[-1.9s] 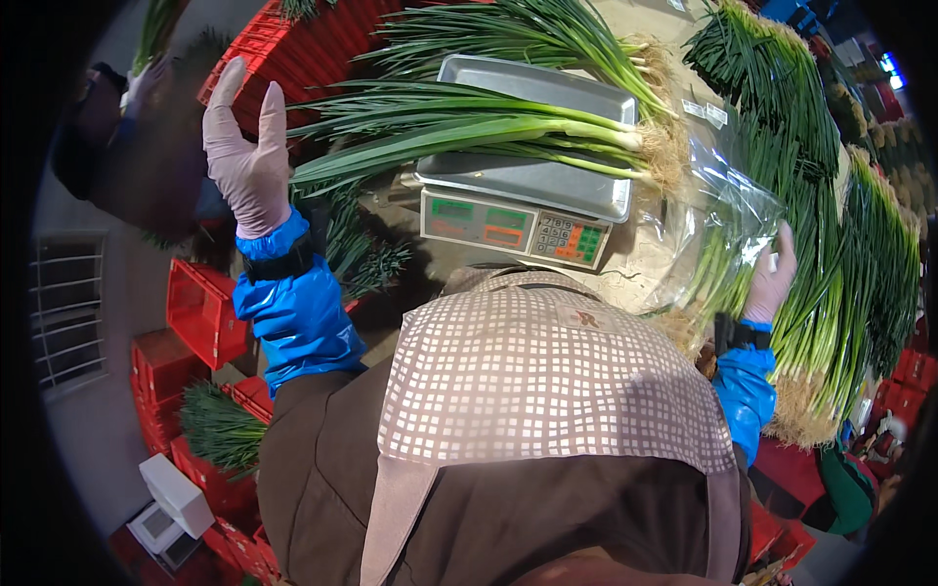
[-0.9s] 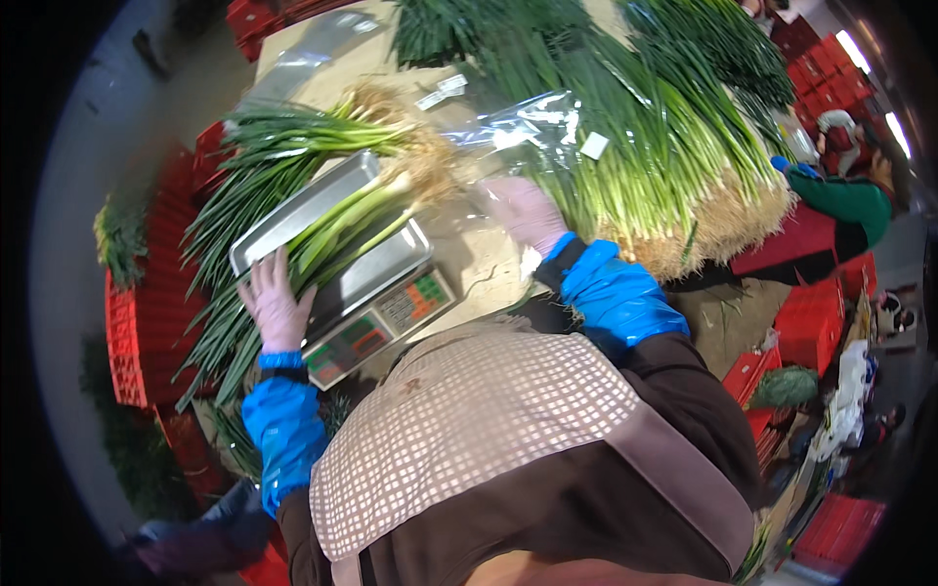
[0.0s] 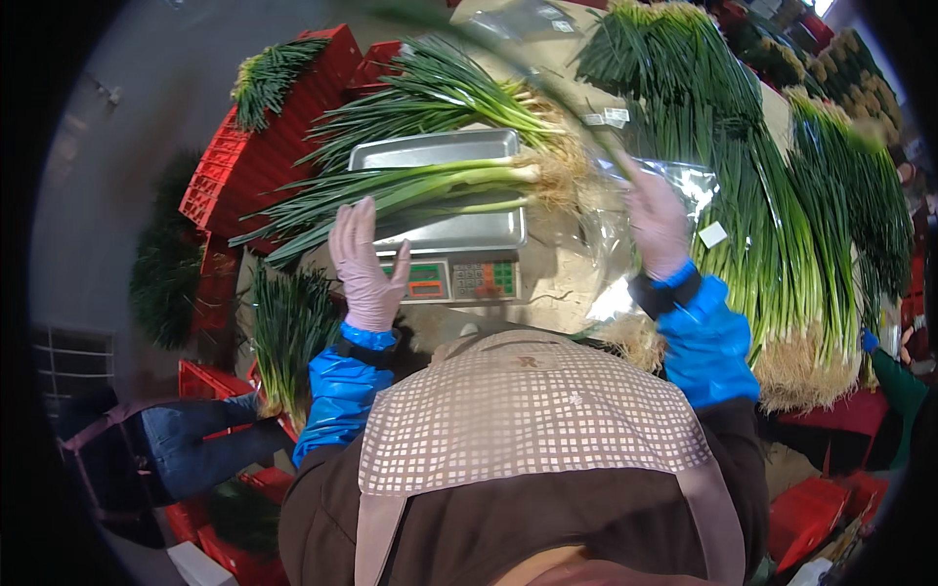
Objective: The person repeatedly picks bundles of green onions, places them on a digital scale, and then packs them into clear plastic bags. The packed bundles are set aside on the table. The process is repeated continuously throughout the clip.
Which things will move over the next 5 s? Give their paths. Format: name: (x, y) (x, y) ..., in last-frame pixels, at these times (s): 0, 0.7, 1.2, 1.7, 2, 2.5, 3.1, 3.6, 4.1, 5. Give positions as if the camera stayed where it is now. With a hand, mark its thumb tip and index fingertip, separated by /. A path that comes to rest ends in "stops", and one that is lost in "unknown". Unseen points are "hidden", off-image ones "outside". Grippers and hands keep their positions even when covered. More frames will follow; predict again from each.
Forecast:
bunch of green onions: (418, 190) (418, 190) (418, 190) (418, 190) (418, 190) (418, 190) (429, 193) (423, 205) (454, 223) (850, 452)
left hand: (400, 246)/(371, 204) (268, 323)/(272, 297) (430, 179)/(452, 144) (405, 85)/(410, 61) outside outside (469, 213)/(474, 146) (461, 224)/(480, 159) (467, 239)/(485, 186) (621, 290)/(621, 277)
right hand: (629, 198)/(625, 163) (512, 183)/(510, 153) (541, 205)/(532, 183) (292, 293)/(284, 295) (302, 308)/(281, 290) (318, 299)/(301, 284) (588, 209)/(584, 210) (573, 226)/(562, 230) (492, 180)/(484, 186) (888, 435)/(902, 394)

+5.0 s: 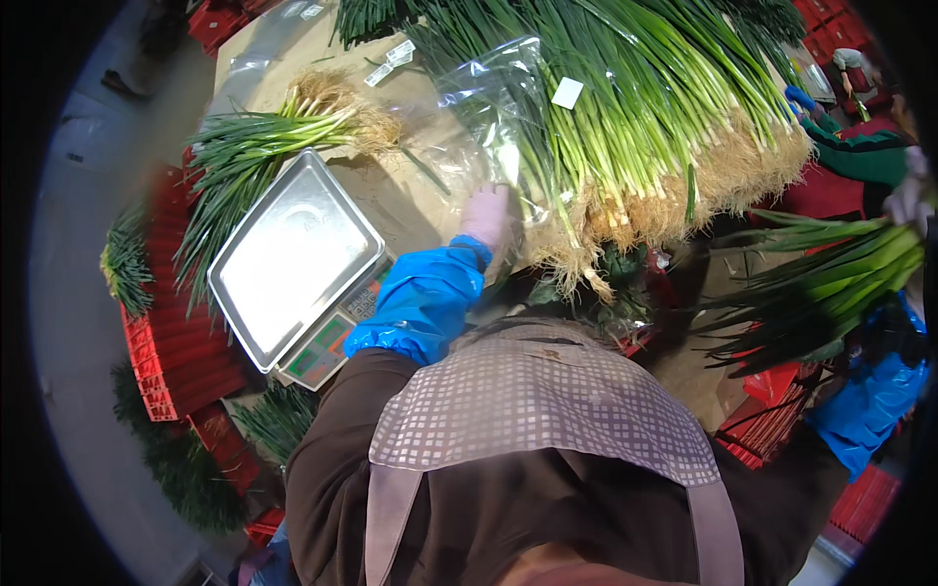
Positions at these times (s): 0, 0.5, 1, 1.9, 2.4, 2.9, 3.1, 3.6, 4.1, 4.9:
bunch of green onions: (865, 256) (604, 284) (559, 286) (573, 293) (551, 294) (562, 283) (560, 288) (563, 272) (436, 320) (321, 444)
clear plastic bag: (501, 129) (503, 149) (500, 151) (506, 150) (498, 152) (531, 155) (522, 158) (512, 153) (279, 279) (261, 471)
left hand: (514, 206)/(505, 194) (491, 266)/(483, 226) (478, 239)/(479, 231) (494, 205)/(492, 208) (515, 244)/(524, 235) (529, 242)/(527, 240) (528, 262)/(542, 255) (503, 240)/(513, 209) (371, 291)/(365, 264) (291, 440)/(292, 444)
right hand: (899, 209)/(889, 152) (572, 271)/(567, 265) (535, 267)/(537, 270) (535, 288)/(542, 275) (523, 280)/(526, 281) (535, 259)/(534, 260) (532, 255)/(530, 248) (528, 250)/(527, 236) (477, 330)/(456, 316) (375, 443)/(367, 423)

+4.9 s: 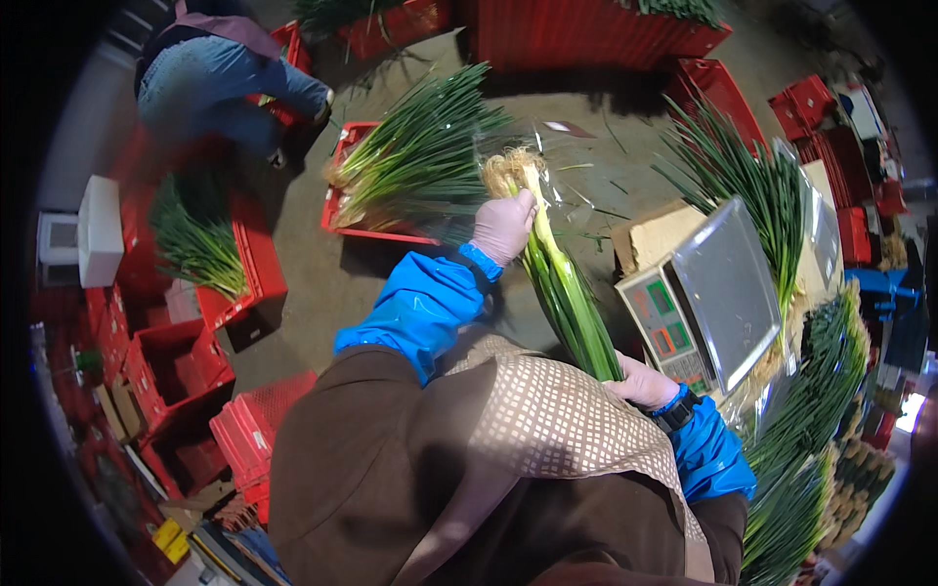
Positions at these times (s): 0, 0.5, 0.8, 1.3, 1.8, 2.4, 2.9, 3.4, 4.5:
bunch of green onions: (560, 286) (491, 273) (484, 276) (455, 225) hidden hidden hidden hidden hidden
clear plastic bag: (528, 176) (443, 216) (433, 245) hidden hidden hidden hidden hidden hidden
left hand: (537, 214)/(529, 211) (485, 245)/(488, 235) (501, 270)/(512, 251) (436, 213)/(446, 200) (497, 242)/(506, 189) (401, 238)/(373, 206) (578, 332)/(603, 315) (683, 461)/(708, 454) (690, 442)/(692, 433)
right hand: (597, 390)/(583, 351) (526, 313)/(520, 317) (493, 283)/(487, 285) (611, 181)/(581, 175) (522, 246)/(516, 233) (471, 270)/(478, 222) (705, 445)/(709, 446) (699, 459)/(711, 465) (686, 463)/(696, 466)

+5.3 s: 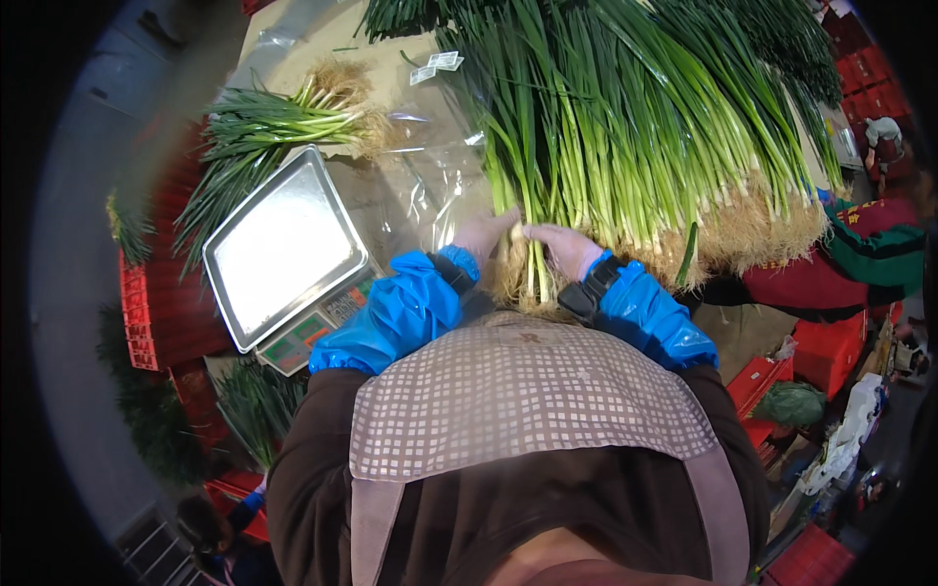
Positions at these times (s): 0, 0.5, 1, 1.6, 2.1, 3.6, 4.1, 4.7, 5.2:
bunch of green onions: (516, 154) (519, 156) (524, 147) (569, 102) (515, 121) (543, 140) (557, 140) (504, 124) (278, 294)
clear plastic bag: (432, 183) (432, 183) (423, 112) (421, 155) stops
left hand: (522, 212)/(519, 228) (547, 237)/(529, 262) (474, 138)/(468, 92) (516, 136)/(514, 126) (543, 214)/(549, 212) (554, 217)/(553, 231) (603, 213)/(583, 223) (521, 176)/(543, 159) (219, 342)/(225, 290)
right hand: (523, 244)/(517, 235) (524, 249)/(514, 261) (546, 249)/(534, 251) (571, 240)/(553, 235) (777, 166)/(809, 152) (574, 222)/(558, 223) (558, 246)/(553, 226) (593, 303)/(588, 245) (484, 281)/(443, 220)

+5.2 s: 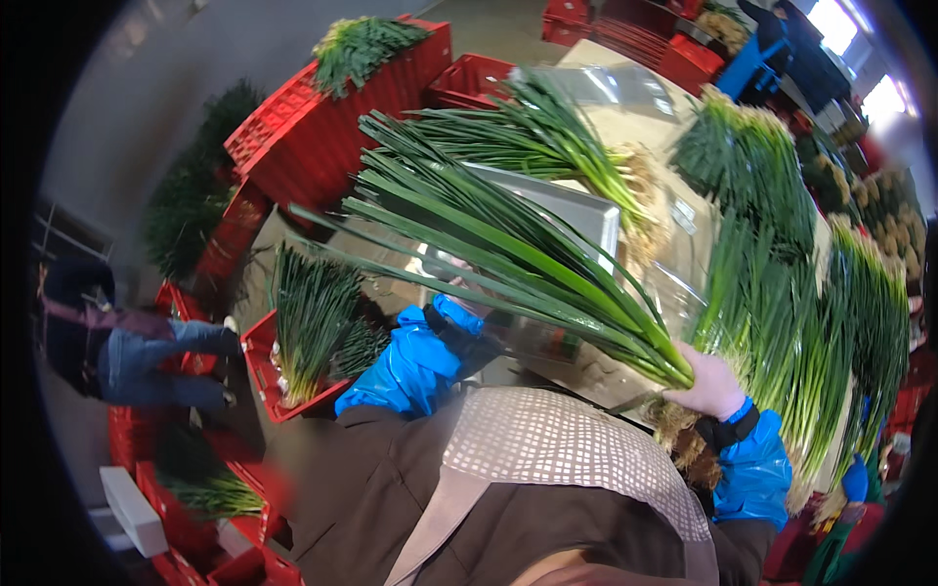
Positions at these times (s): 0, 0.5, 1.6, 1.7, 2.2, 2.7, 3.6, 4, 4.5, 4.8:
bunch of green onions: (528, 271) (491, 235) (500, 229) (501, 227) (502, 236) stops
single green onion: hidden hidden hidden hidden hidden hidden hidden (518, 230) (805, 261) hidden
left hand: (435, 241)/(486, 217) (286, 241)/(307, 237) (540, 276)/(569, 215) (540, 274)/(570, 212) (465, 305)/(472, 273) (442, 328)/(420, 305) (466, 344)/(456, 327) (531, 302)/(537, 252) (495, 276)/(507, 258) (382, 208)/(385, 180)
right hand: (663, 398)/(670, 340) (605, 286)/(581, 241) (663, 255)/(651, 248) (646, 254)/(640, 245) (624, 357)/(643, 331) (581, 331)/(590, 327) (594, 276)/(599, 262) (611, 257)/(609, 245) (781, 351)/(786, 348) (732, 417)/(743, 415)

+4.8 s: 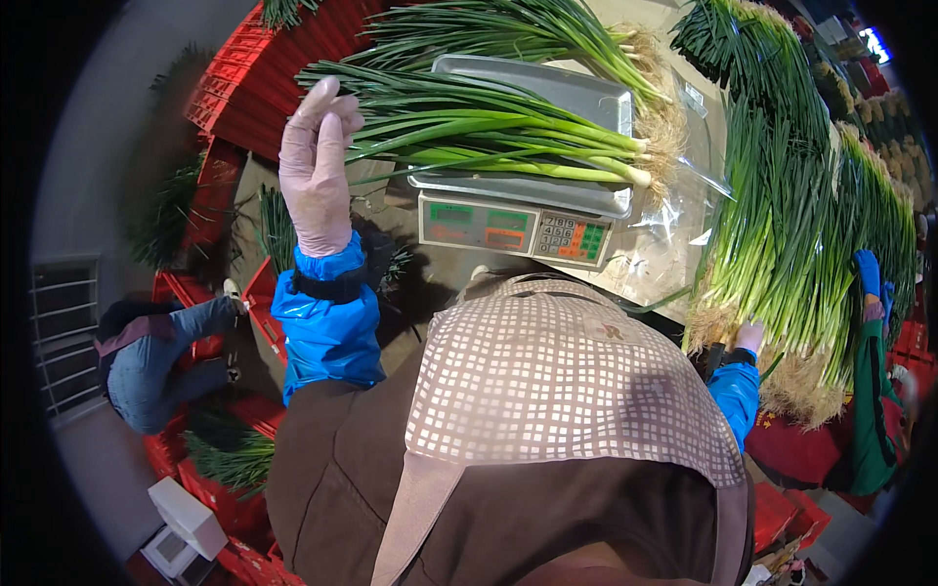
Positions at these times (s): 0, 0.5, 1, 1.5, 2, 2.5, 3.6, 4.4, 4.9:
bunch of green onions: (491, 129) (491, 129) (489, 123) (676, 203) (856, 455) (690, 375) (658, 357) (662, 357) (693, 370)
clear plastic bag: (682, 183) (682, 183) (682, 183) (682, 183) (682, 183) (700, 208) (717, 216) (753, 235) (793, 280)
left hand: (334, 121)/(332, 88) (554, 178)/(569, 92) (554, 157)/(572, 117) (687, 251)/(731, 176) (658, 307)/(659, 297) (643, 291)/(641, 284) (670, 262)/(680, 270) (696, 300)/(696, 297) (688, 340)/(694, 336)
right hand: (751, 320)/(761, 318) (732, 188)/(738, 176) (689, 184)/(676, 176) (751, 200)/(745, 182) (899, 431)/(902, 404) (697, 342)/(693, 325) (651, 346)/(659, 338) (664, 330)/(655, 330) (704, 342)/(700, 338)

